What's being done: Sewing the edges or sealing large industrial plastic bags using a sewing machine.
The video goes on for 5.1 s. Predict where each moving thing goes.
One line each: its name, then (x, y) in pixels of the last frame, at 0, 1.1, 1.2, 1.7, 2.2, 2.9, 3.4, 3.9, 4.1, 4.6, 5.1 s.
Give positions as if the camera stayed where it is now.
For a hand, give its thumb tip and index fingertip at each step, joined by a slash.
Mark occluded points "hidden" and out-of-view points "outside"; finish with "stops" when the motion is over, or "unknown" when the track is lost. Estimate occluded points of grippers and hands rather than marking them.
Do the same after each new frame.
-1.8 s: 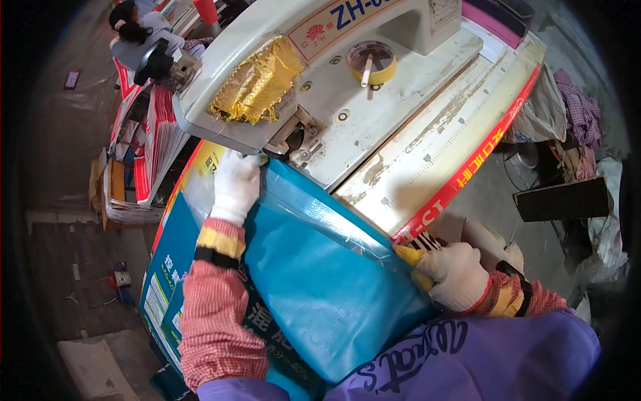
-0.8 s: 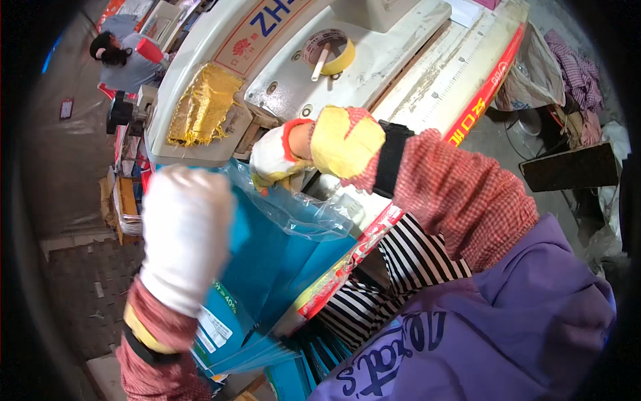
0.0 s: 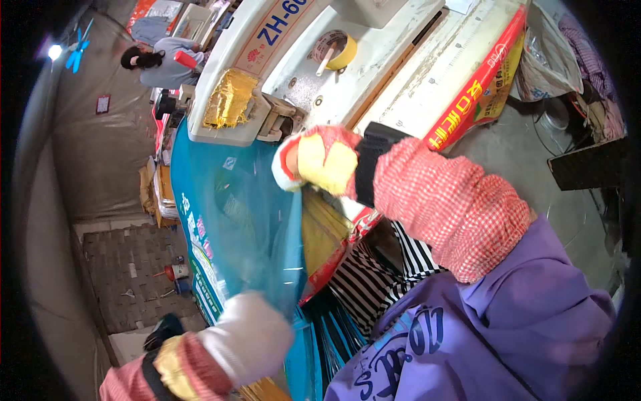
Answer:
teal woven bag with clear liner: (235, 221) (215, 192) (214, 207) (225, 216) (244, 180) (180, 199) (171, 230) (193, 269) (204, 270) (236, 316) (238, 346)
left hand: (276, 351)/(261, 344) (297, 288)/(282, 284) (270, 312)/(259, 306) (335, 324)/(310, 320) (254, 227)/(254, 217) (296, 184)/(293, 184) (168, 295)/(156, 290) (246, 279)/(235, 267) (250, 289)/(248, 283) (277, 363)/(260, 362) (265, 370)/(268, 366)
right hand: (308, 191)/(307, 191) (297, 187)/(300, 181) (299, 196)/(302, 192) (310, 162)/(329, 177) (311, 190)/(318, 197) (285, 172)/(280, 164) (257, 188)/(252, 185) (276, 210)/(262, 197) (286, 238)/(271, 237) (242, 269)/(234, 252) (306, 263)/(286, 247)

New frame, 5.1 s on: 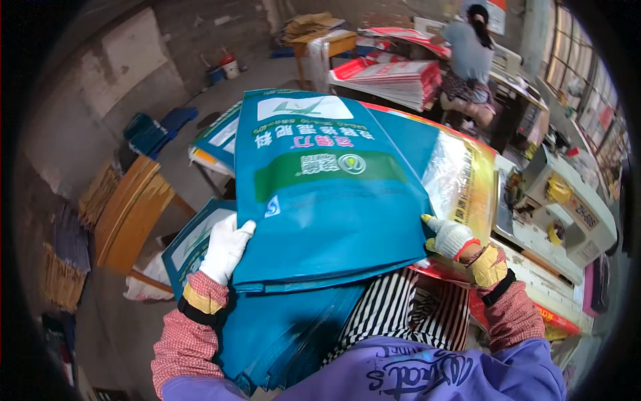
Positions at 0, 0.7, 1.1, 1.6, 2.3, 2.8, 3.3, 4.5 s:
teal woven bag with clear liner: (320, 190) (238, 290) (259, 273) (275, 226) (275, 226) (275, 226) hidden hidden
teal woven bag with clear liner: (218, 140) (218, 140) (218, 140) (218, 140) (318, 166) (333, 166) (299, 189) (259, 211)
left hand: (252, 226)/(255, 227) (270, 373)/(270, 376) (258, 356)/(242, 345) (353, 255)/(350, 253) (418, 178)/(414, 181) (365, 126)/(365, 131) (367, 146)/(361, 145) (408, 162)/(415, 162)
right hand: (427, 246)/(424, 219) (353, 277)/(356, 274) (365, 267)/(364, 265) (380, 269)/(381, 261) (424, 195)/(429, 191) (435, 208)/(435, 207) (358, 243)/(354, 234) (364, 195)/(366, 177)

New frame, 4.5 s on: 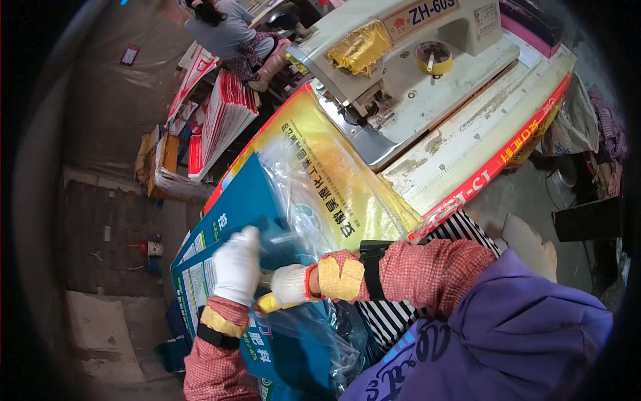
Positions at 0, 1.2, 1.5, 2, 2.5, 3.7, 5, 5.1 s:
teal woven bag with clear liner: (270, 326) (291, 259) (290, 258) (320, 288) (353, 269) (336, 242) (285, 206) (285, 204)
left hand: (248, 245)/(252, 236) (216, 99)/(215, 100) (218, 99)/(217, 102) (307, 123)/(308, 114) (324, 123)/(327, 116) (393, 165)/(382, 160) (434, 330)/(429, 325) (445, 324)/(440, 320)
right hand: (260, 307)/(253, 279) (391, 233)/(385, 200) (374, 252)/(380, 233) (402, 269)/(398, 270) (469, 237)/(458, 227) (372, 154)/(368, 151) (385, 193)/(383, 180) (397, 192)/(392, 178)

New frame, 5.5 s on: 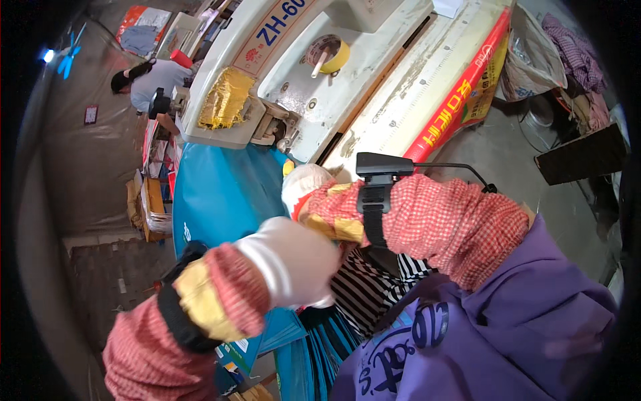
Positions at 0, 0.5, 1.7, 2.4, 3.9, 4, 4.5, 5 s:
teal woven bag with clear liner: (225, 200) (236, 219) (242, 239) (243, 224) (192, 206) (183, 198) (201, 268) (172, 229)
left hand: (328, 294)/(294, 281) (365, 292)/(352, 291) (336, 331)/(324, 326) (362, 315)/(350, 313) (286, 192)/(285, 192) (255, 174)/(253, 175) (258, 342)/(254, 338) (131, 351)/(122, 350)
right hand: (295, 210)/(294, 195) (275, 197)/(274, 191) (291, 182)/(295, 175) (278, 202)/(282, 194) (286, 182)/(278, 177) (284, 196)/(278, 180) (298, 203)/(279, 190) (270, 243)/(260, 240)

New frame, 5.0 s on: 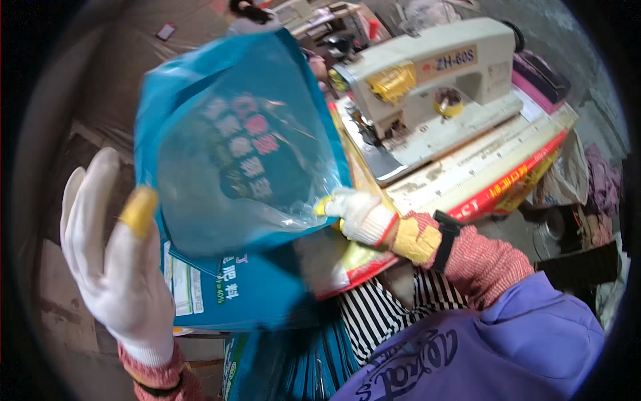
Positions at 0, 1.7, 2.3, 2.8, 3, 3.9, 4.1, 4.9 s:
teal woven bag with clear liner: (240, 150) (243, 290) (261, 265) (277, 312) (281, 313) (256, 305) (273, 299) (237, 342)
left hand: (140, 217)/(142, 199) (198, 244)/(197, 236) (281, 234)/(268, 213) (272, 389)/(233, 377) outside/(253, 392) (314, 382)/(296, 379) (308, 390)/(298, 385) (221, 378)/(211, 360)
right hand: (330, 219)/(321, 211) (315, 285)/(298, 256) (377, 258)/(378, 224) (363, 237)/(353, 222) (388, 243)/(381, 223) (345, 248)/(346, 242) (303, 191)/(296, 169) (317, 251)/(326, 249)

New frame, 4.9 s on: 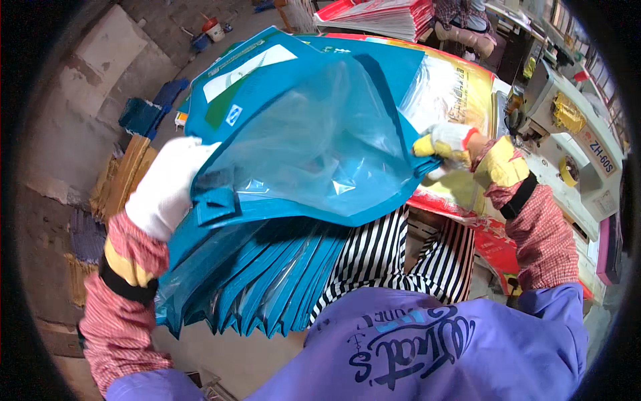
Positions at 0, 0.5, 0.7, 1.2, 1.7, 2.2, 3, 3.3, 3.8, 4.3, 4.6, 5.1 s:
teal woven bag with clear liner: (295, 140) (163, 161) (186, 212) (228, 221) (250, 214) (280, 210) (344, 206) stops
teal woven bag with clear liner: (386, 65) (386, 65) (386, 65) (386, 65) (386, 65) (386, 65) (386, 65) (386, 65) (329, 96) (356, 69) (360, 91) (333, 95)
left hand: (209, 177)/(222, 147) (75, 265)/(76, 239) (152, 309)/(158, 306) (234, 322)/(237, 320) (259, 317)/(252, 325) (283, 292)/(269, 289) (342, 179)/(349, 148) (353, 176)/(359, 144) (386, 139)/(380, 141) (344, 51)/(355, 51) (407, 170)/(402, 168) (416, 130)/(410, 120)
right hand: (409, 147)/(416, 153) (302, 134)/(285, 125) (283, 178)/(281, 176) (319, 226)/(324, 225) (339, 198)/(343, 187) (350, 195)/(355, 185) (373, 189)/(379, 178) (379, 224)/(374, 216) (394, 245)/(384, 236) (465, 119)/(435, 124) (455, 124)/(434, 128) (414, 127)/(413, 131)

